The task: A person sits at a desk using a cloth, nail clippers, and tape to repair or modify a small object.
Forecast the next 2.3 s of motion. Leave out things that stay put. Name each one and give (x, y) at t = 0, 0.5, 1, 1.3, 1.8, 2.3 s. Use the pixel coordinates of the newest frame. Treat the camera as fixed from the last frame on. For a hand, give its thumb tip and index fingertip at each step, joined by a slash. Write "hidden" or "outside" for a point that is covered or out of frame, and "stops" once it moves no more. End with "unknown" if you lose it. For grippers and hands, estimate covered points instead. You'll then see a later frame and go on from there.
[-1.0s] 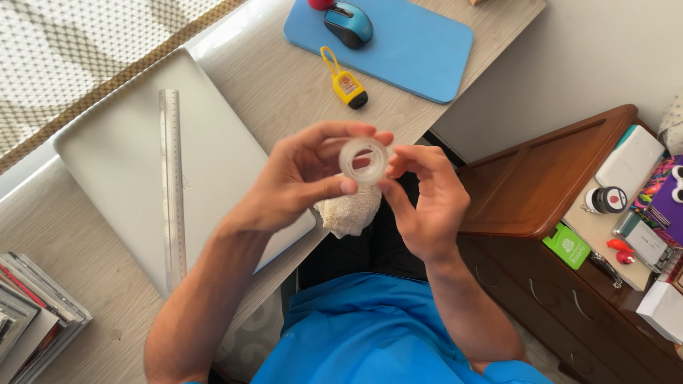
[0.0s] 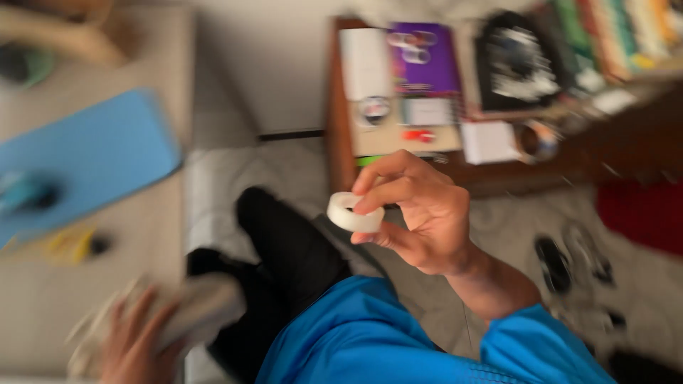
small clear tape roll: (354, 212) (561, 126) (531, 131) (530, 125) hidden hidden
cream cloth: (155, 320) hidden hidden hidden (96, 303) (33, 360)
right hand: (353, 237)/(357, 210) (554, 135)/(568, 126) (530, 143)/(529, 133) (542, 126)/(533, 121) (352, 97)/(341, 98) (105, 199)/(117, 194)

